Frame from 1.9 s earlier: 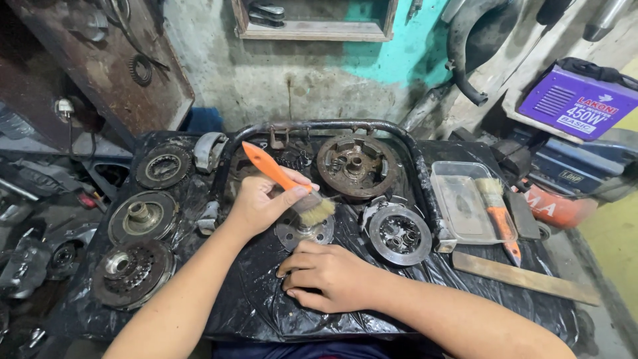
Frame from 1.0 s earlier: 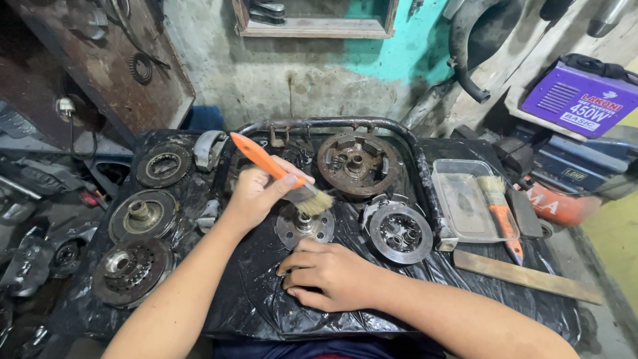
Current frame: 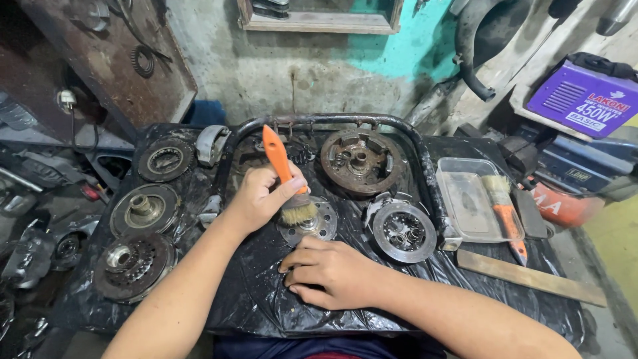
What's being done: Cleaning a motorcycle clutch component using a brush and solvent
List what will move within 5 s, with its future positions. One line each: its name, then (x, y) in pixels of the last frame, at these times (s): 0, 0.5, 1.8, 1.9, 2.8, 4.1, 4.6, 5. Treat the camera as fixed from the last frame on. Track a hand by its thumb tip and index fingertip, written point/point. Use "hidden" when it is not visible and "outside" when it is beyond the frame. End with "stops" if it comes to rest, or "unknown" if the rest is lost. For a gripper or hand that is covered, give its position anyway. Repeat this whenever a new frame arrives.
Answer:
orange-handled paintbrush: (286, 177) (282, 178) (290, 179) (288, 179) (287, 178) (283, 176) (279, 184) (270, 180)
left hand: (301, 181)/(302, 190) (297, 181)/(299, 192) (307, 182)/(308, 191) (304, 182)/(303, 188) (307, 182)/(310, 174) (291, 168)/(302, 184) (300, 173)/(288, 204) (264, 161)/(285, 186)

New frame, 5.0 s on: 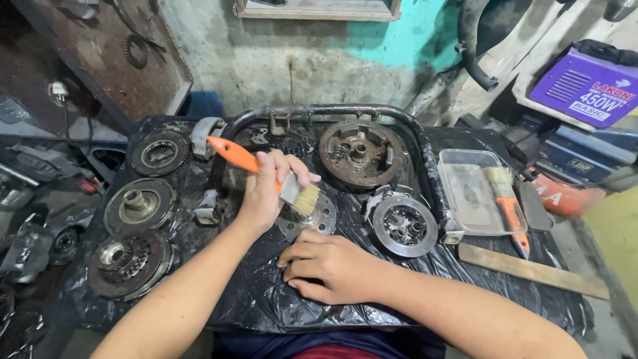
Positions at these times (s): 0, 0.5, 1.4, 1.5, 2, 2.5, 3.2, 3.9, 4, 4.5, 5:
orange-handled paintbrush: (267, 175) (280, 176) (274, 177) (274, 181) (270, 182) (277, 174) (316, 219) (329, 203) (327, 202) (343, 194) (347, 193)
left hand: (260, 155)/(283, 181) (299, 164)/(297, 194) (283, 173)/(303, 187) (291, 173)/(305, 194) (273, 176)/(300, 188) (280, 169)/(310, 178) (328, 243)/(321, 213) (293, 140)/(305, 166) (306, 143)/(313, 170) (333, 165)/(316, 181) (333, 166)/(317, 180)
right hand: (288, 282)/(286, 280) (287, 282)/(285, 280) (288, 283)/(286, 281) (288, 283)/(286, 280) (288, 284)/(286, 281) (286, 284)/(286, 281) (301, 230)/(331, 199) (313, 219)/(311, 202) (314, 221)/(311, 206) (324, 205)/(325, 191) (325, 195)/(326, 184)

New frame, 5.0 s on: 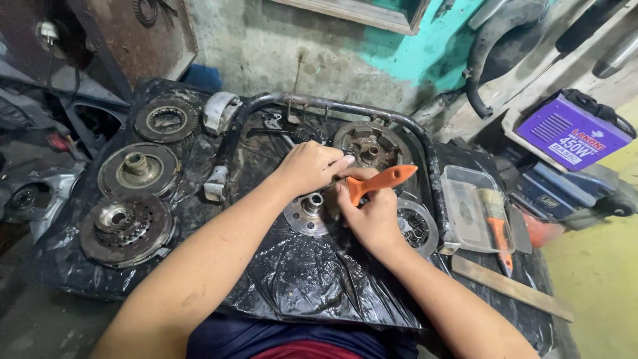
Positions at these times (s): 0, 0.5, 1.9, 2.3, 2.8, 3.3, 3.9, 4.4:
orange-handled paintbrush: (363, 187) (357, 193) (355, 196) (356, 194) (357, 193) (371, 190) (374, 187) (379, 193)
left hand: (351, 159)/(330, 170) (352, 160)/(328, 171) (349, 153)/(331, 172) (349, 154)/(331, 172) (347, 151)/(330, 170) (341, 141)/(334, 164) stops
right hand: (341, 186)/(344, 175) (340, 189)/(338, 184) (337, 191)/(337, 202) (343, 191)/(340, 204) (339, 181)/(336, 179) (358, 173)/(348, 176) (361, 171)/(348, 169) (361, 174)/(345, 177)

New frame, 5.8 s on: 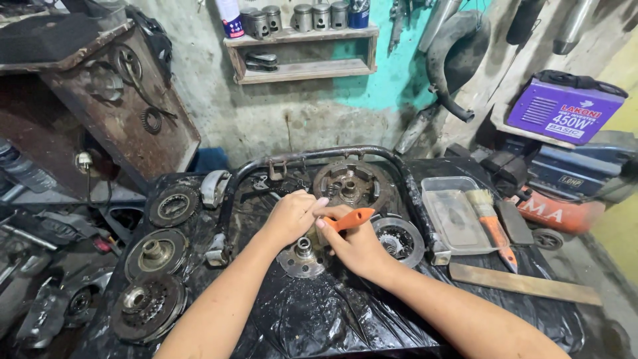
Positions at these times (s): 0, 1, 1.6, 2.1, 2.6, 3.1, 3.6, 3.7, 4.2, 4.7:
orange-handled paintbrush: (341, 224) (343, 227) (339, 229) (336, 226) (324, 255) (324, 261) (325, 273) (325, 273) (325, 270) (323, 266)
left hand: (323, 202)/(312, 217) (305, 187)/(319, 180) (314, 195)/(305, 169) (300, 204)/(301, 177) (307, 205)/(309, 181) (307, 206)/(309, 181) (306, 204)/(305, 177) (303, 201)/(307, 168) (304, 194)/(305, 155) (308, 197)/(299, 171)
right hand: (322, 222)/(316, 213) (322, 224)/(316, 220) (320, 226)/(313, 224) (320, 224)/(312, 211) (302, 252)/(296, 218) (301, 259)/(298, 211) (304, 273)/(291, 222) (305, 273)/(292, 223) (304, 268)/(288, 226) (305, 264)/(301, 227)

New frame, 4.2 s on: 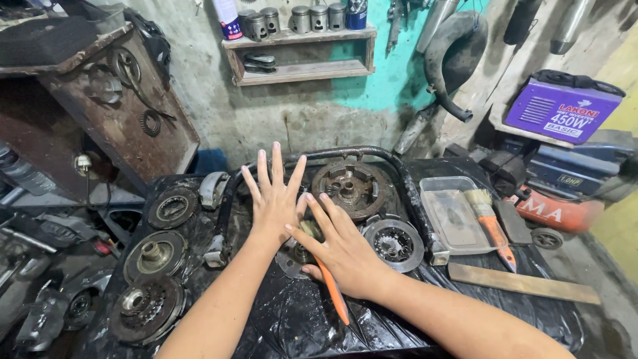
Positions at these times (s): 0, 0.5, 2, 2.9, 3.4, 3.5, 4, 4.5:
orange-handled paintbrush: (325, 271) (323, 267) (351, 232) (350, 233) (349, 227) (349, 235) (345, 222) (347, 214)
left hand: (303, 195)/(304, 157) (307, 199)/(298, 172) (307, 204)/(294, 184) stops
right hand: (304, 269)/(288, 227) (305, 265)/(301, 229) (351, 208)/(352, 222) (350, 210)/(348, 226) (351, 205)/(349, 220) (349, 208)/(348, 225) (350, 205)/(344, 219) (351, 201)/(348, 215)

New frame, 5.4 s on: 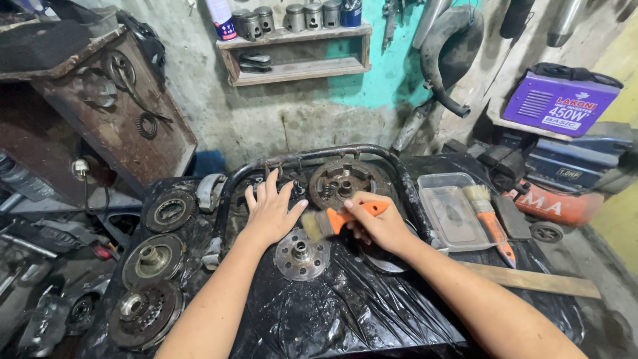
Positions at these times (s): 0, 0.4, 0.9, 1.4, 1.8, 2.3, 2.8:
orange-handled paintbrush: (345, 216) (346, 212) (350, 218) (349, 220) (351, 220) (358, 213) (359, 212)
left hand: (305, 201)/(292, 185) (304, 204)/(292, 182) (309, 237)/(303, 227) (303, 249)/(310, 241) (307, 250)/(312, 251) (307, 249)/(307, 252) (299, 259)/(297, 247)
right hand: (347, 202)/(347, 217) (349, 198)/(347, 213) (354, 194)/(351, 212) (353, 194)/(351, 212) (356, 195)/(353, 213) (368, 189)/(360, 205) (369, 188)/(362, 204)

